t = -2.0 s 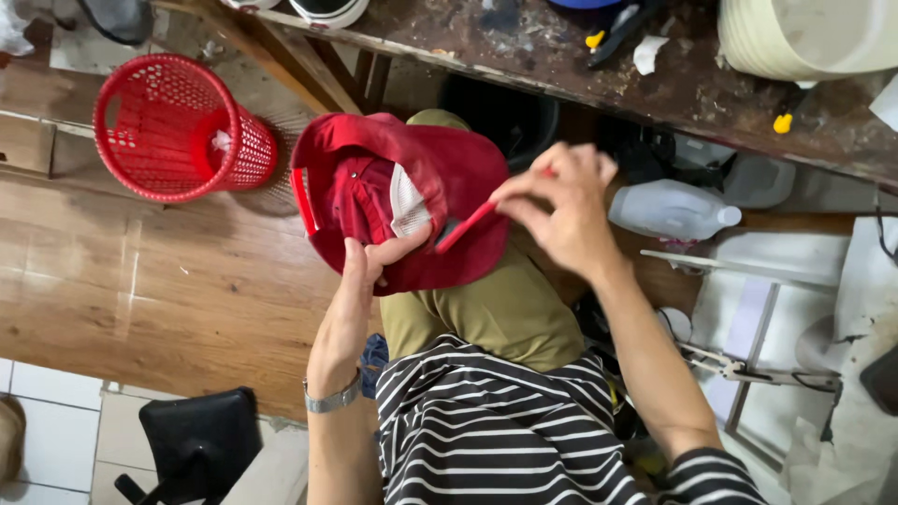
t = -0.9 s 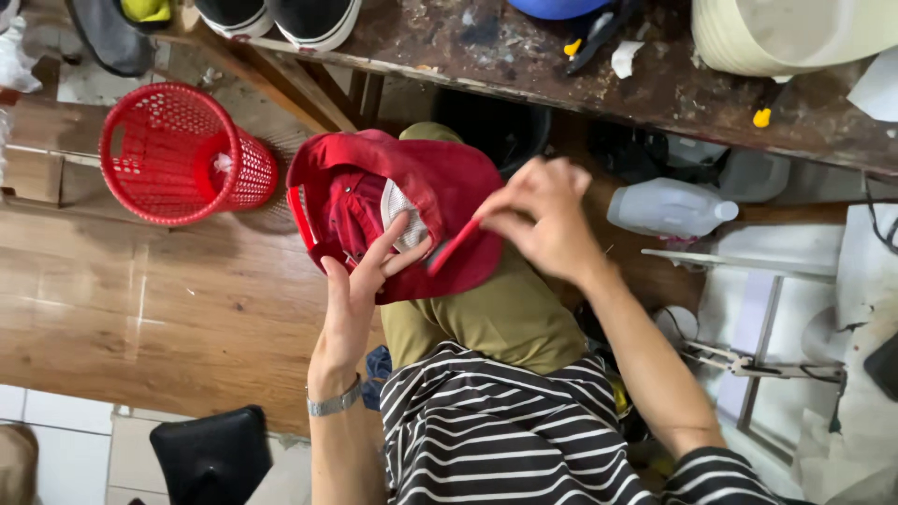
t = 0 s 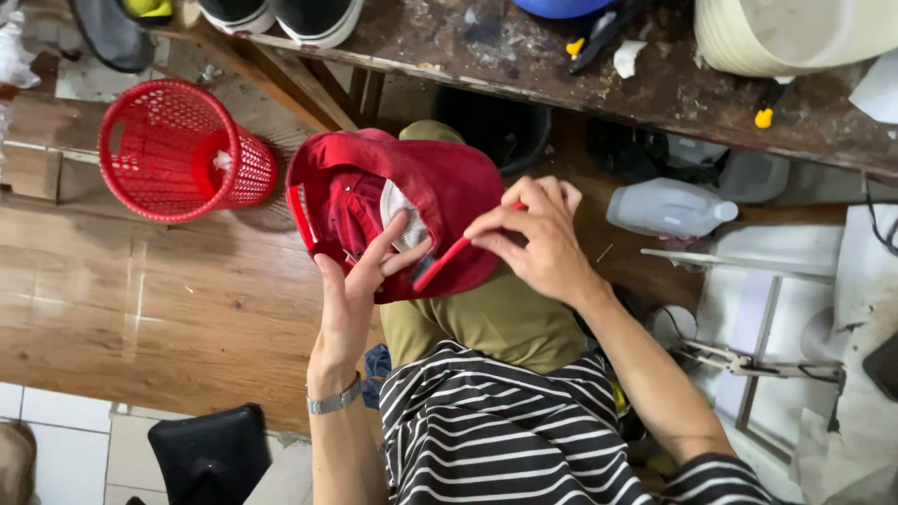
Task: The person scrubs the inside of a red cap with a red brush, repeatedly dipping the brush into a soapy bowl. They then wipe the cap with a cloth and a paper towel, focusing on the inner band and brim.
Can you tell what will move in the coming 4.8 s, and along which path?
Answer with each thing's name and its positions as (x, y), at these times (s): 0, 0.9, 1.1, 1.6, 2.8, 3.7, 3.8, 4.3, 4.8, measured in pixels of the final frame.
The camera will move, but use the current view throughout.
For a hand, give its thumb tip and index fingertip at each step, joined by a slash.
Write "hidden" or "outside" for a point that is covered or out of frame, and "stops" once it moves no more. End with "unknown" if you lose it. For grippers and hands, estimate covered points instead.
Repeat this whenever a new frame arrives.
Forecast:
red toothbrush: (463, 244) (474, 227) (489, 213) (491, 216) (451, 258) (485, 209) (456, 257) stops
right hand: (471, 248)/(475, 241) (488, 229)/(489, 225) (501, 217)/(504, 210) (503, 222)/(508, 214) (460, 262)/(464, 256) (497, 215)/(501, 207) (464, 262)/(467, 257) (468, 251)/(472, 244) (468, 256)/(475, 248)

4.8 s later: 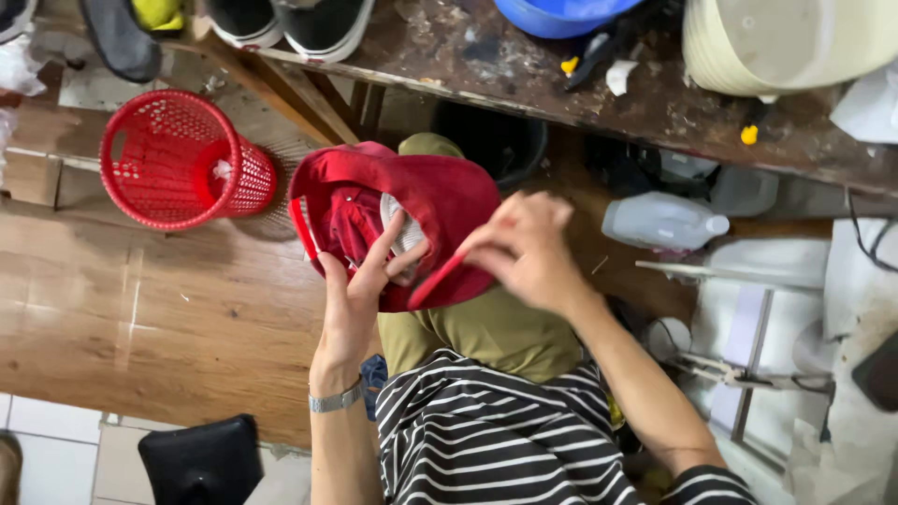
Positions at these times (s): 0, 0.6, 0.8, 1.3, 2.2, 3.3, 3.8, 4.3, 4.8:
red baseball cap: (396, 227) (393, 230) (395, 228) (393, 231) (383, 234) hidden hidden (376, 217) (373, 230)
red toothbrush: (453, 262) (446, 276) (448, 276) (542, 183) outside (821, 39) (808, 36) stops
grey and yellow cloth: hidden hidden hidden hidden outside outside outside outside (627, 305)
left hand: (322, 262)/(403, 217) (322, 263)/(401, 221) (328, 260)/(401, 220) (359, 259)/(398, 224) (367, 264)/(361, 212) unknown
right hand: (462, 264)/(469, 257) (452, 278)/(454, 271) (453, 280)/(457, 272) (557, 193)/(560, 184) outside outside outside outside (537, 209)/(507, 164)

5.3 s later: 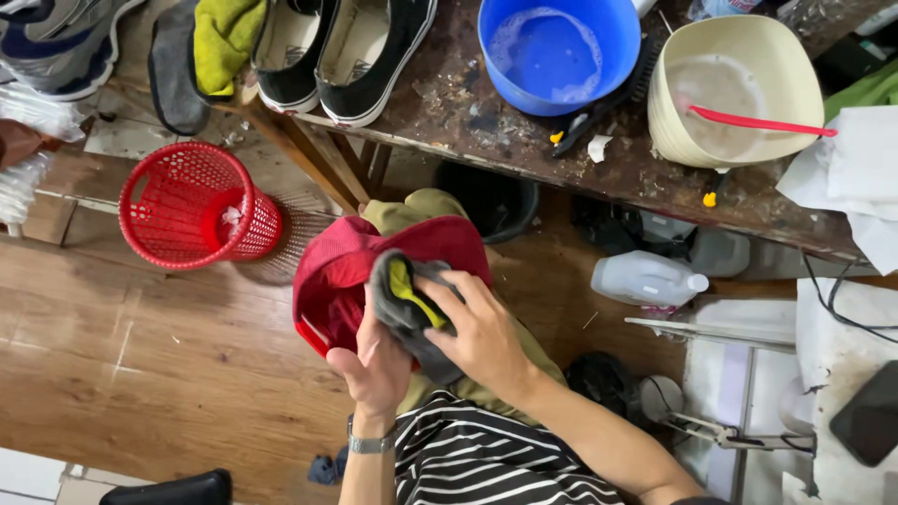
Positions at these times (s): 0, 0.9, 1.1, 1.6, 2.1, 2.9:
red baseball cap: (379, 281) (361, 277) (369, 270) (365, 268) (374, 265) (372, 269)
grey and yellow cloth: (415, 309) (415, 285) (465, 354) (462, 350) (415, 357) (448, 249)
left hand: (331, 365)/(389, 276) (309, 350)/(337, 265) (298, 336)/(325, 259) (298, 323)/(324, 254) (345, 295)/(327, 251) (373, 286)/(334, 249)
right hand: (428, 335)/(420, 289) (422, 311)/(393, 278) (455, 350)/(444, 349) (477, 333)/(446, 338) (452, 359)/(416, 363) (474, 252)/(448, 244)

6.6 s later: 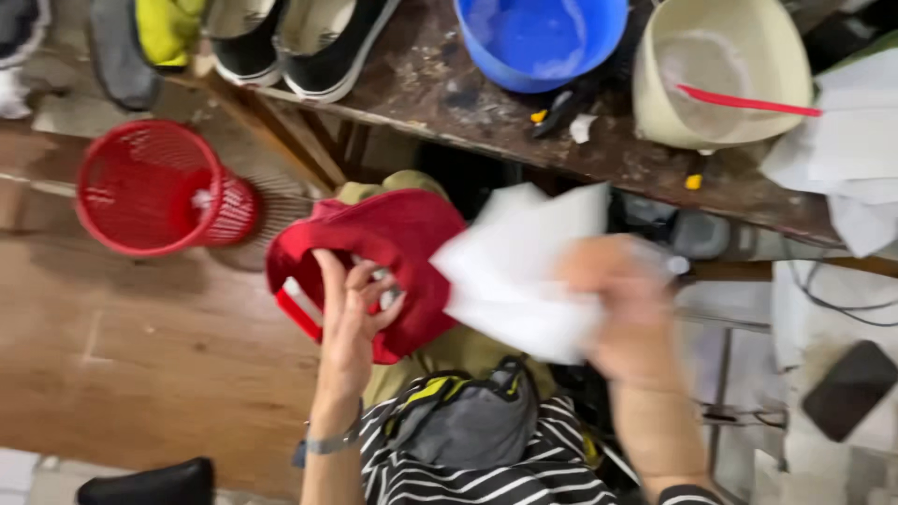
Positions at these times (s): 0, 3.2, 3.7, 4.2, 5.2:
red baseball cap: (368, 274) hidden hidden (370, 293) (381, 277)
white paper towel: (526, 269) (465, 298) (505, 288) (475, 262) (460, 273)
right hand: (595, 326)/(591, 288) (448, 330)/(443, 327) (493, 367)/(474, 348) (483, 296)/(481, 317) (459, 298)/(458, 300)

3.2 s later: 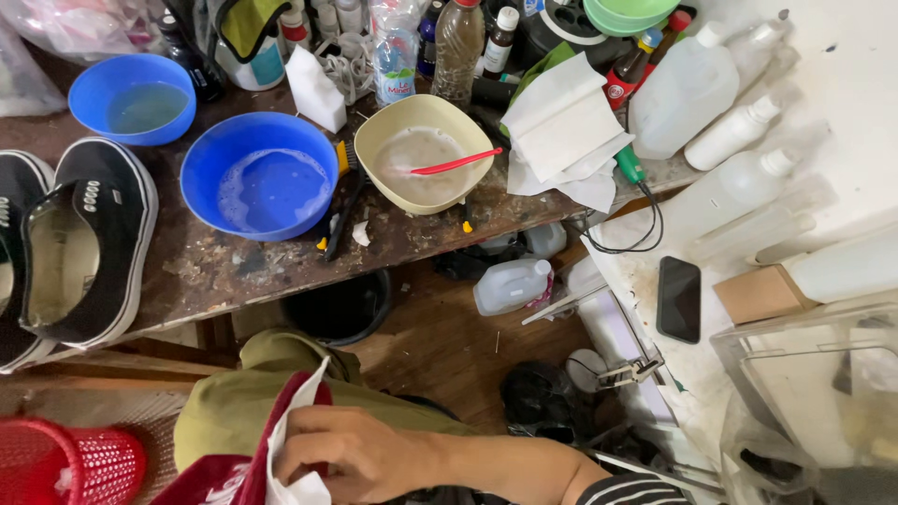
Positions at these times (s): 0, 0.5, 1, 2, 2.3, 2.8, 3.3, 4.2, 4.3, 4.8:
red baseball cap: hidden hidden (226, 493) (213, 478) (204, 486) (235, 455) (259, 460) (247, 441) (247, 439) (233, 445)
white paper towel: (295, 449) (306, 426) (299, 406) (288, 425) (282, 431) (280, 415) (337, 370) (314, 417) (305, 411) (298, 473)
right hand: (288, 491)/(286, 490) outside/(308, 496) (323, 431)/(330, 450) (299, 448)/(298, 451) (300, 439)/(288, 438) (297, 430)/(285, 431) (349, 379)/(337, 377) (328, 429)/(316, 430) (325, 432)/(306, 435) (314, 490)/(301, 485)

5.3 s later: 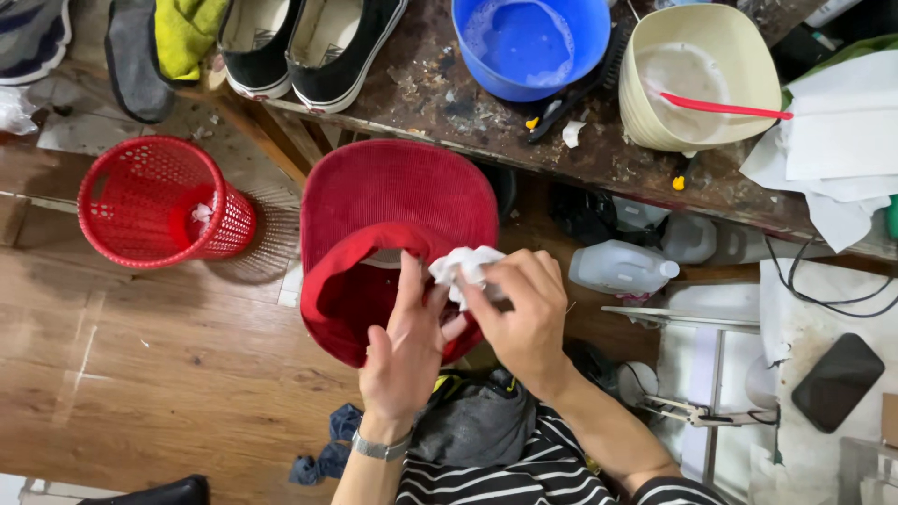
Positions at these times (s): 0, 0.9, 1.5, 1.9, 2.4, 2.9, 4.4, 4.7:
red baseball cap: (397, 248) (363, 250) (352, 274) (328, 253) (340, 250) (338, 246) (343, 244) (356, 257)
white paper towel: (464, 272) (446, 279) (479, 272) (476, 265) (463, 279) (532, 255) (456, 270) (481, 263)
left hand: (375, 336)/(418, 253) (353, 314)/(406, 251) (381, 359)/(375, 274) (377, 365)/(360, 259) (378, 364)/(367, 262) (370, 355)/(351, 248) (352, 335)/(372, 266) (423, 291)/(406, 275)
right hand: (457, 280)/(481, 287) (457, 283)/(463, 274) (471, 278)/(488, 276) (467, 278)/(488, 258) (467, 279)/(477, 281) (544, 271)/(521, 243) (484, 285)/(483, 279) (502, 283)/(502, 281)

